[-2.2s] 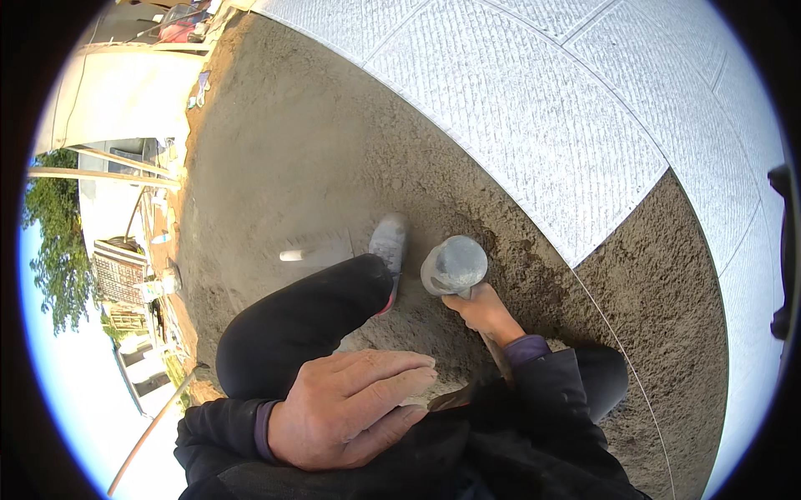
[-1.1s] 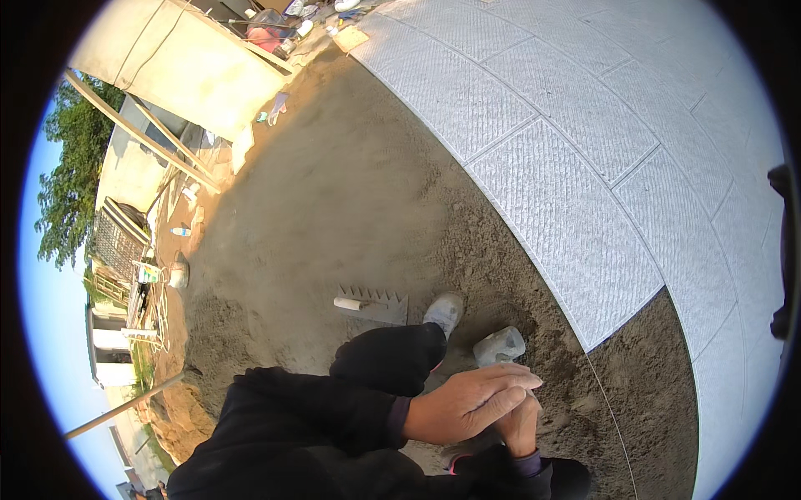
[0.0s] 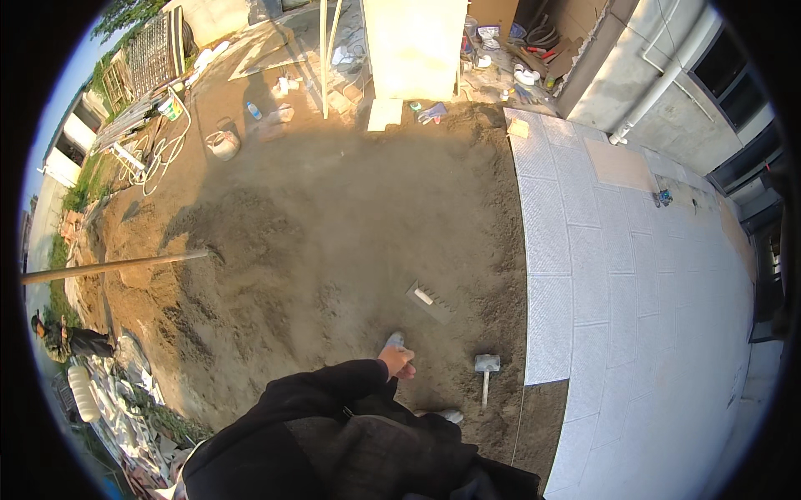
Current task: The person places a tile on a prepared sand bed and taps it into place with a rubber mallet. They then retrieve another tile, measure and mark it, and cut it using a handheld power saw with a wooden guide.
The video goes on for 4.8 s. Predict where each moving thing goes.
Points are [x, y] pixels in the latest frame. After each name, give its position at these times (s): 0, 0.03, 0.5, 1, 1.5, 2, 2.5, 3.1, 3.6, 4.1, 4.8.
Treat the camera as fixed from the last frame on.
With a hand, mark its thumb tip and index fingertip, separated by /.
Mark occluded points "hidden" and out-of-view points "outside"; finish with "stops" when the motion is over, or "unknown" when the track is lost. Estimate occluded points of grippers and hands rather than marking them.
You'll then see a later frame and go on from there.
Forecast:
left hand: [412, 356]/[413, 360] [396, 348]/[398, 352] [337, 363]/[333, 353] [326, 372]/[322, 363] [316, 416]/[316, 415] [415, 420]/[424, 424] [407, 427]/[413, 426] [418, 433]/[424, 432] [454, 431]/[460, 430] [473, 452]/[480, 446] outside
right hand: [472, 461]/[474, 467] [468, 464]/[475, 468] [451, 350]/[452, 357] [393, 342]/[399, 343] [376, 288]/[382, 292] [311, 292]/[322, 291] [301, 339]/[311, 332] [415, 255]/[419, 250] [327, 328]/[331, 326] [318, 378]/[316, 368] outside

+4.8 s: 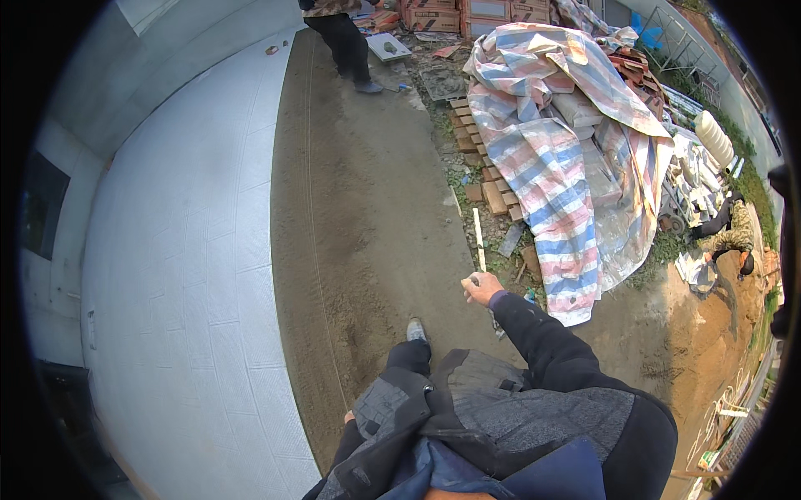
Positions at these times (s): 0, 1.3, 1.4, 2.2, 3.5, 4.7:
left hand: [361, 404]/[359, 406] [323, 150]/[323, 156] [330, 125]/[331, 130] [347, 77]/[345, 83] [383, 46]/[381, 50] outside
right hand: [465, 283]/[468, 289] [457, 133]/[457, 137] [475, 158]/[482, 163] [398, 29]/[398, 35] [470, 45]/[471, 49] outside

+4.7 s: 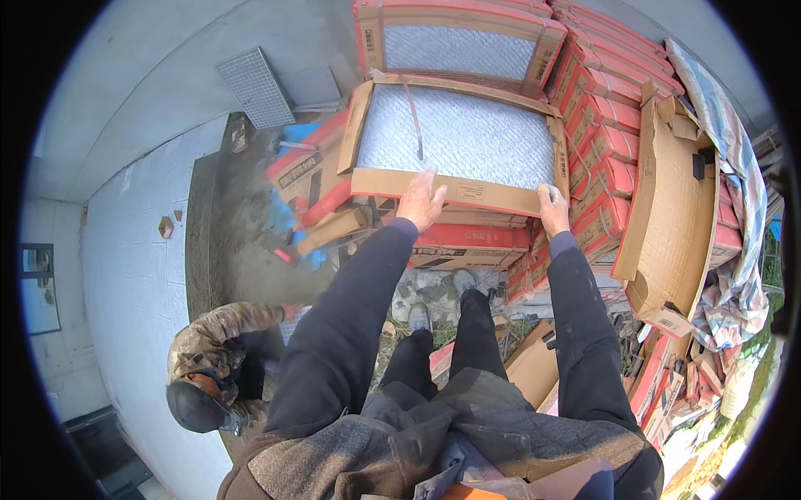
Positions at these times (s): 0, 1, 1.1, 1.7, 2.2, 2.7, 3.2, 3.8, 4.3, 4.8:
grey textured rectangular tile: [456, 137] [456, 137] [456, 137] [477, 141] [475, 139] [472, 141] [474, 139] [476, 169] [474, 180] [475, 177]
cardboard tile box: [456, 181] [470, 185] [470, 189] [476, 187] stops
left hand: [443, 188]/[432, 170] [361, 151]/[344, 154] [359, 155]/[346, 163] [360, 162]/[348, 162] [370, 163]/[357, 165] [384, 183]/[368, 185] [384, 180]/[359, 186] [386, 245]/[369, 249] [383, 240]/[381, 262] [385, 227]/[395, 247]
right hand: [541, 187]/[542, 185] [552, 194]/[560, 192] [553, 199]/[563, 195] [557, 213]/[565, 205] [562, 194]/[568, 189] [562, 194]/[572, 186] [558, 197]/[569, 189] [561, 187]/[570, 179] [555, 160]/[564, 158] [554, 134]/[563, 139]

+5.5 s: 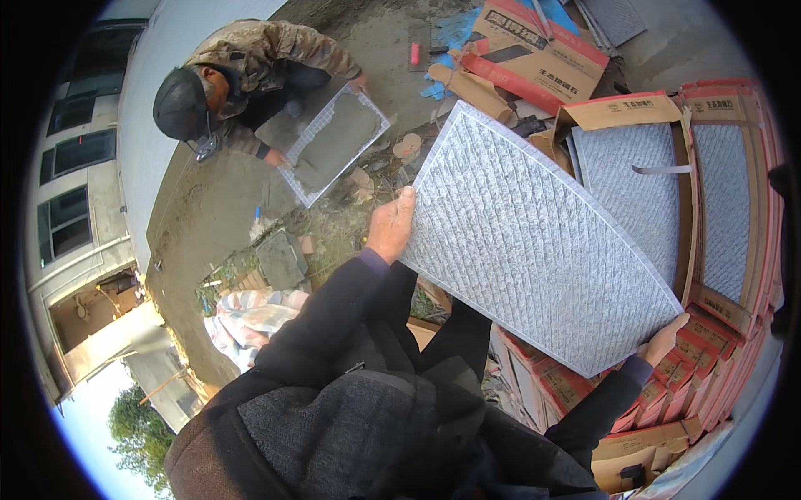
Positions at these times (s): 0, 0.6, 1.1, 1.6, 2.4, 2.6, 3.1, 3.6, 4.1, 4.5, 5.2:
grey textured rectangular tile: [532, 244] [385, 272] [335, 284] [253, 288] [167, 247] [154, 237] [149, 224] [134, 248] [133, 264] [136, 276] [139, 292]
left hand: [408, 193]/[410, 217] [259, 299]/[284, 309] [251, 352]/[274, 346] [250, 360]/[265, 355] [190, 315]/[201, 312] [170, 308]/[180, 303] [155, 282]/[164, 277] [145, 291]/[151, 287] [145, 300]/[150, 295] [145, 306]/[150, 301] [146, 317]/[150, 313]
right hand: [686, 314]/[670, 314] [675, 246]/[661, 238] [583, 59]/[574, 62] [222, 84]/[269, 73] [130, 151]/[150, 136] [126, 147]/[146, 132] [127, 146]/[143, 134] [108, 192]/[118, 177] [112, 227]/[121, 217] [115, 242]/[122, 232] [122, 264]/[128, 257]

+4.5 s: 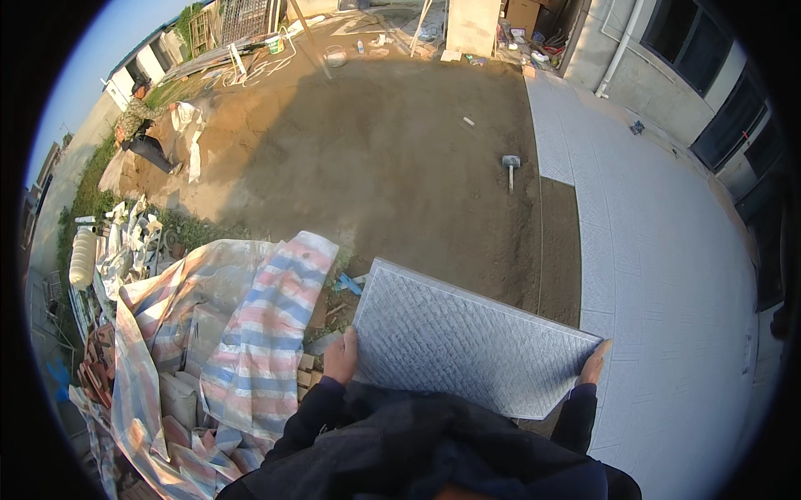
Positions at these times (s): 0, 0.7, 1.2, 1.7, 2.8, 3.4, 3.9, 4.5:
grey textured rectangular tile: [468, 341] [479, 169] [457, 95] [440, 65] [394, 31] [386, 51] [381, 69] [378, 53]
left hand: [350, 329]/[356, 342] [394, 140]/[395, 163] [392, 75]/[393, 91] [387, 50]/[389, 62] [366, 27]/[370, 37] [361, 52]/[367, 61] [360, 75]/[365, 82] [361, 55]/[361, 59]
right hand: [609, 340]/[597, 346] [580, 158]/[575, 178] [537, 82]/[538, 101] [494, 52]/[496, 67] [415, 16]/[420, 25] [396, 32]/[402, 39] [392, 48]/[396, 55] [384, 43]/[387, 44]

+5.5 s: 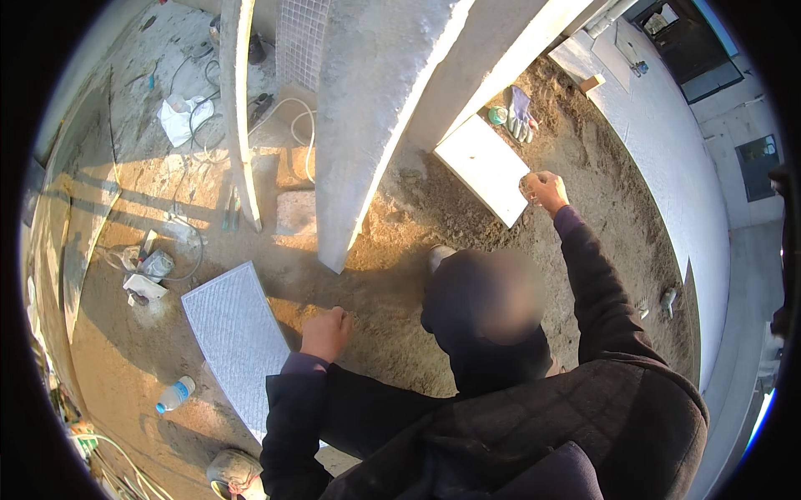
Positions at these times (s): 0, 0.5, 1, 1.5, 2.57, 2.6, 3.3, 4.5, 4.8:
green tape measure: [498, 115] [498, 115] [511, 107] [425, 193] [470, 396] [477, 408] [688, 484] hidden [748, 120]
left hand: [349, 318]/[341, 320] [384, 318]/[369, 325] [377, 282]/[374, 287] [379, 195]/[420, 195] [465, 369]/[480, 361] [465, 380]/[481, 372] [687, 473]/[680, 468] [754, 190]/[748, 198] [733, 144]/[733, 155]
right hand: [529, 175]/[529, 181] [489, 114]/[505, 105] [497, 110]/[506, 104] [425, 206]/[416, 183] [466, 338]/[466, 329] [470, 348]/[470, 338] [693, 449]/[672, 448] [775, 162]/[770, 157] [739, 114]/[734, 111]

